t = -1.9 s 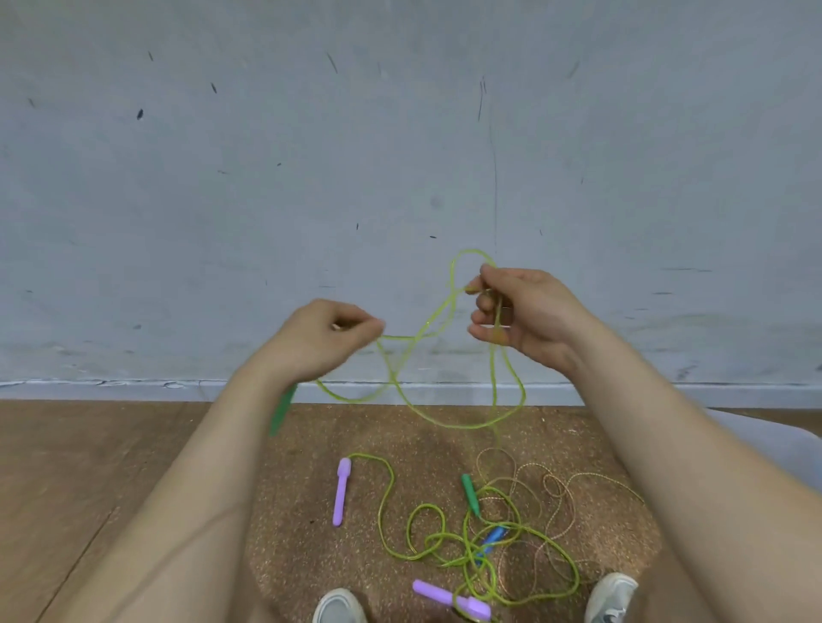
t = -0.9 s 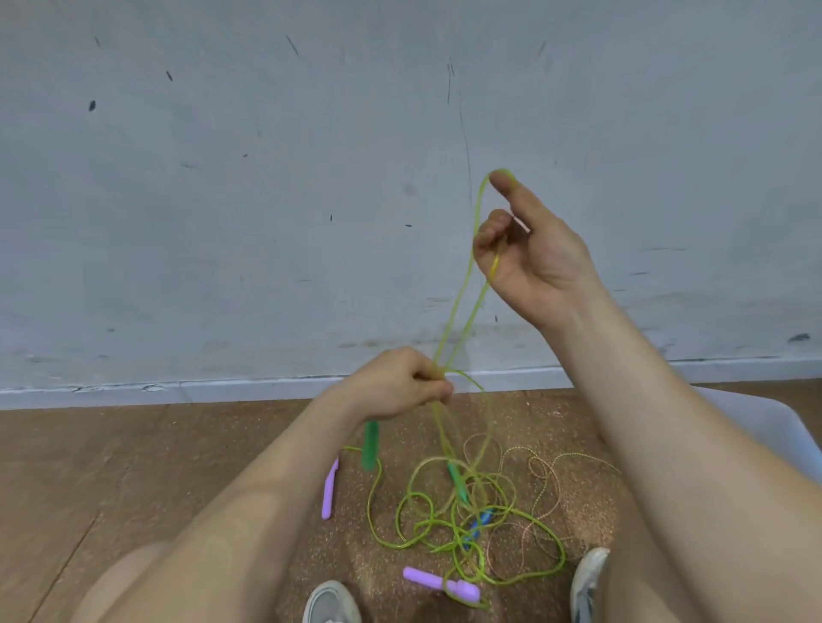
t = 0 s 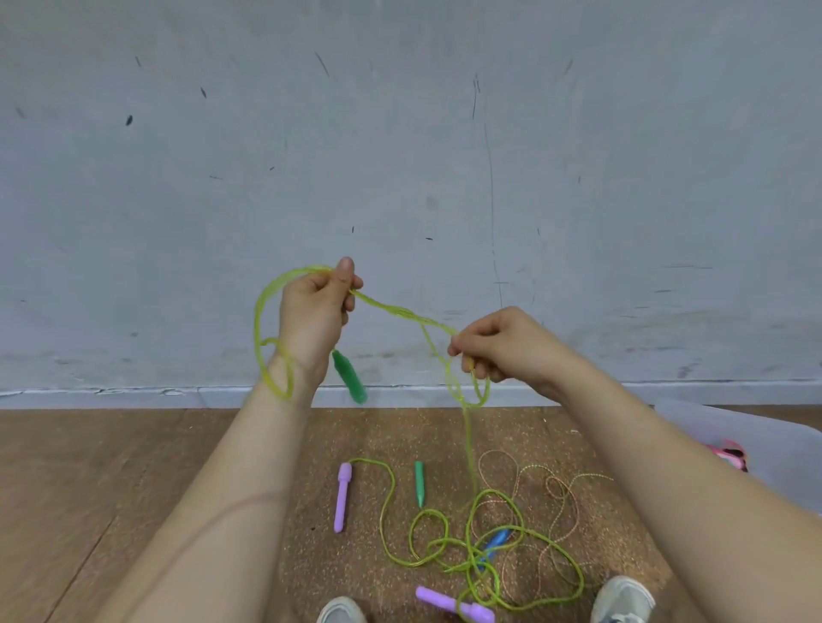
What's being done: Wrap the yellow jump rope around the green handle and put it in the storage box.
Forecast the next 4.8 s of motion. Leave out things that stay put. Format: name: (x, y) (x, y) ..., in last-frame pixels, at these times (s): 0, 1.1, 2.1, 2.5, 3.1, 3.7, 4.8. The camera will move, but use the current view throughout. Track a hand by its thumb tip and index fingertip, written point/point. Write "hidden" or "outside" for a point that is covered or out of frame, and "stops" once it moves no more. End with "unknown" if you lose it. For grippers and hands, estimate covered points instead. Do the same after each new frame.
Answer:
yellow jump rope with green handles: (405, 321) (439, 405) (404, 397) (431, 396) (477, 388) (481, 378) (463, 362)
left hand: (343, 254)/(360, 282) (451, 316)/(463, 331) (377, 286)/(393, 274) (394, 283)/(413, 296) (390, 284)/(406, 304) (444, 350)/(451, 393) (479, 393)/(494, 393)
right hand: (454, 343)/(453, 360) (470, 298)/(469, 310) (529, 335)/(529, 326) (396, 374)/(404, 402) (462, 298)/(426, 374) (456, 324)/(449, 339) (438, 365)/(440, 378)

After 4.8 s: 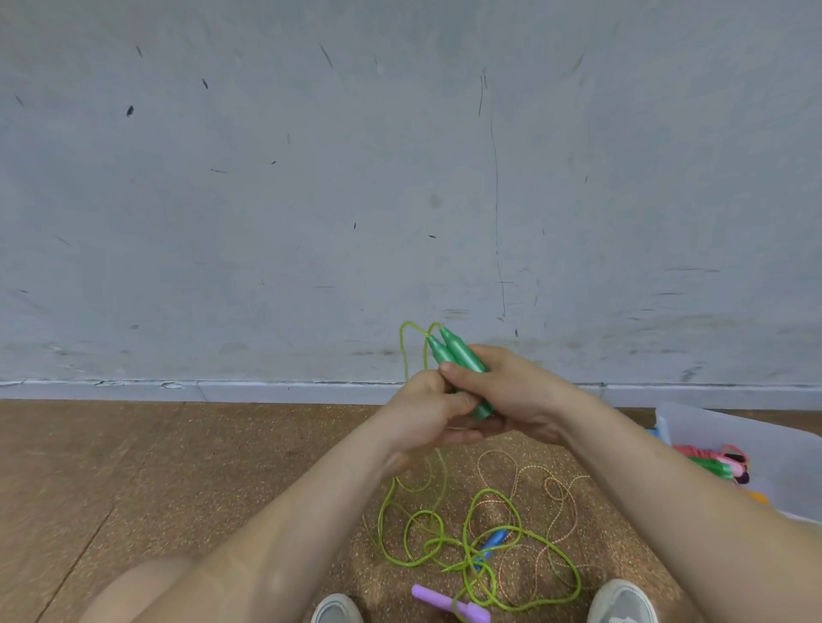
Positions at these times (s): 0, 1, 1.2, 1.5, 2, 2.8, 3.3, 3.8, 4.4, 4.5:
yellow jump rope with green handles: (464, 364) (474, 333) (465, 344) (462, 355) (454, 377) (457, 368) (496, 332) (478, 384) (457, 402) (454, 400)
left hand: (480, 396)/(495, 396) (438, 343)/(448, 346) (428, 361)/(438, 356) (423, 371)/(440, 368) (437, 386)/(449, 363) (454, 345)/(445, 343) (453, 417)/(459, 395) (465, 371)/(476, 368) (454, 392)/(452, 378) (453, 386)/(441, 373)
right hand: (438, 366)/(440, 380) (457, 367)/(460, 345) (459, 378)/(469, 342) (441, 390)/(468, 348) (421, 396)/(441, 359) (442, 393)/(462, 382) (487, 348)/(508, 339) (461, 405)/(486, 393) (444, 424)/(473, 401) (440, 424)/(473, 399)

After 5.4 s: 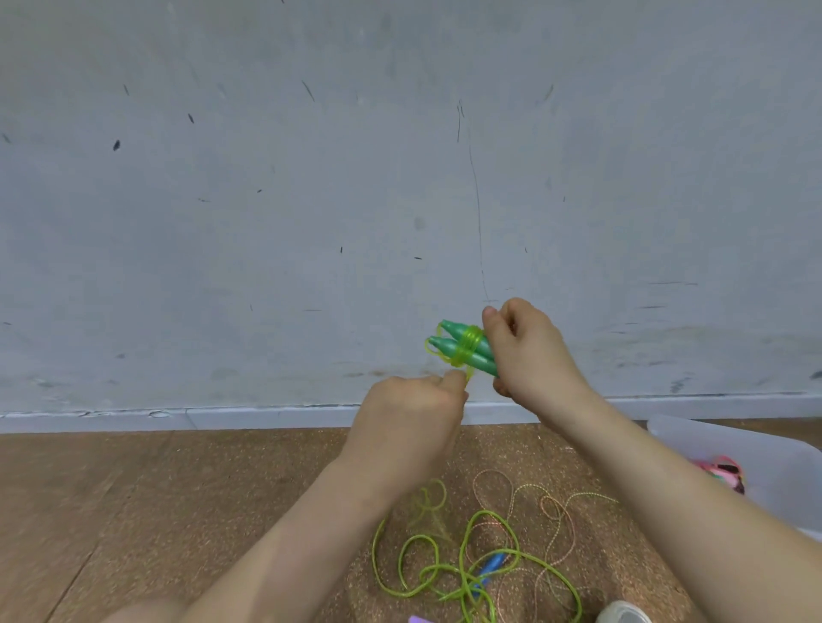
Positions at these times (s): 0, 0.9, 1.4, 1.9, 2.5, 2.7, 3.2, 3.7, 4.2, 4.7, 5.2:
yellow jump rope with green handles: (469, 348) (454, 426) (457, 423) (452, 327) (463, 357) (444, 383) (433, 404) (452, 330) (449, 378) (439, 416) (444, 342)
left hand: (454, 407)/(446, 405) (457, 387)/(464, 392) (439, 391)/(440, 392) (442, 357)/(451, 355) (439, 394)/(433, 390) (443, 372)/(436, 377) (429, 377)/(432, 383) (469, 386)/(467, 382) (445, 375)/(445, 379) (427, 383)/(431, 382) (463, 376)/(476, 378)
right hand: (488, 306)/(504, 337) (443, 352)/(476, 392) (448, 386)/(450, 396) (469, 323)/(470, 322) (464, 344)/(476, 335) (448, 361)/(444, 348) (441, 362)/(416, 358) (475, 322)/(471, 307) (447, 356)/(431, 336) (444, 372)/(416, 352) (464, 332)/(468, 322)

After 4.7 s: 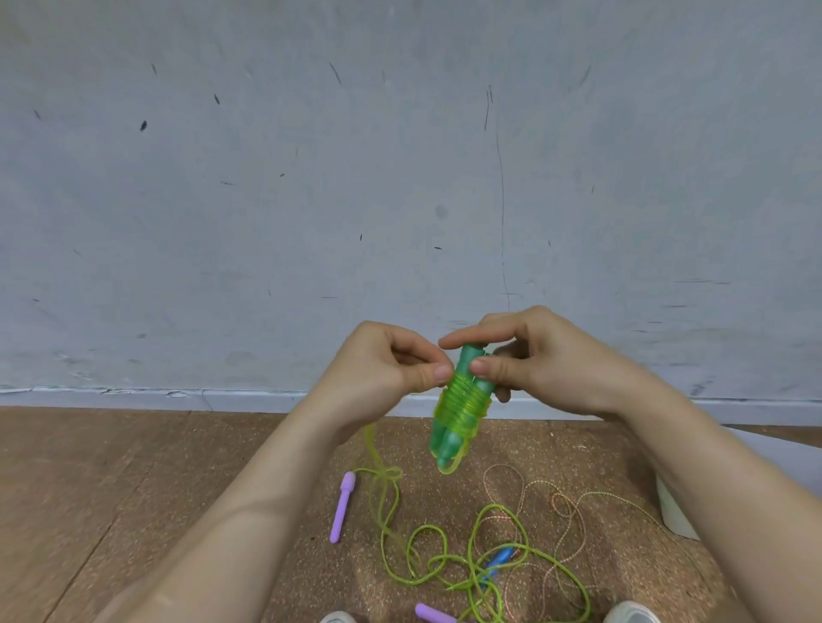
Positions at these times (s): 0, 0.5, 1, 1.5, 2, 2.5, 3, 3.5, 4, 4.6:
yellow jump rope with green handles: (461, 406) (467, 332) (469, 378) (450, 401) (458, 331) (474, 353) (455, 396) (446, 351) (464, 339) (461, 381)
left hand: (449, 373)/(454, 372) (485, 367)/(498, 369) (468, 352)/(464, 351) (449, 357)/(444, 357) (477, 352)/(483, 377) (473, 383)/(455, 389) (460, 363)/(456, 361) (441, 351)/(455, 359) (480, 379)/(469, 375) (448, 365)/(437, 368)
right hand: (467, 361)/(439, 341) (488, 323)/(493, 312) (468, 354)/(457, 339) (456, 364)/(441, 349) (485, 321)/(490, 313) (467, 347)/(478, 338) (462, 350)/(447, 343) (476, 328)/(455, 323) (496, 317)/(494, 306) (469, 345)/(449, 337)

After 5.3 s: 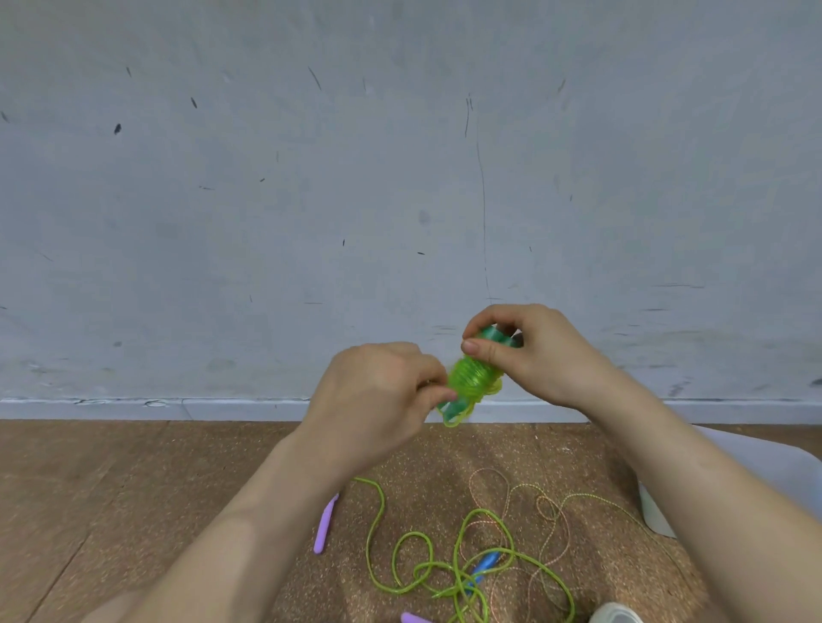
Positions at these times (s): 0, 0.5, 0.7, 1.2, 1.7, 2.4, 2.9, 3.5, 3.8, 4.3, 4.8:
yellow jump rope with green handles: (473, 376) (459, 399) (452, 371) (465, 367) (450, 386) (453, 370) (446, 373) (446, 358) (454, 357) (451, 389) (446, 362)
left hand: (458, 387)/(447, 388) (439, 385)/(454, 380) (445, 369)/(458, 364) (446, 371)/(451, 364) (427, 397)/(419, 384) (432, 392)/(429, 380) (424, 387)/(417, 371) (420, 365)/(404, 364) (431, 386)/(437, 375) (442, 398)/(437, 383) (436, 362)/(441, 350)
right hand: (461, 343)/(465, 343) (445, 369)/(432, 361) (455, 343)/(440, 335) (464, 370)/(468, 351) (455, 398)/(445, 374) (442, 382)/(431, 331) (438, 403)/(418, 328) (424, 367)/(432, 359) (430, 365)/(436, 363) (418, 375)/(423, 394) (422, 356)/(414, 356)

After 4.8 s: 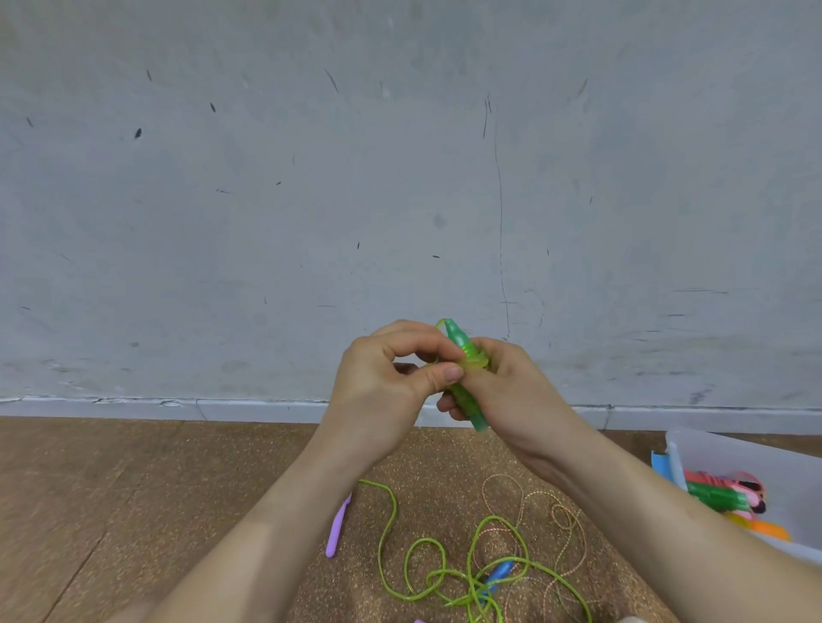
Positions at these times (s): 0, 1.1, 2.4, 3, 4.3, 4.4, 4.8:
yellow jump rope with green handles: (466, 370) (459, 360) (442, 356) (429, 383) (439, 374) (466, 360) (729, 345)
left hand: (456, 370)/(462, 358) (434, 333)/(440, 309) (418, 344)/(414, 335) (411, 363)/(413, 370) (404, 304)/(401, 294) (427, 304)/(424, 298) (683, 312)/(649, 290)
right hand: (441, 363)/(433, 363) (437, 359)/(452, 365) (435, 363)/(440, 341) (458, 394)/(441, 375) (457, 405)/(448, 371) (469, 396)/(470, 350) (749, 410)/(751, 324)

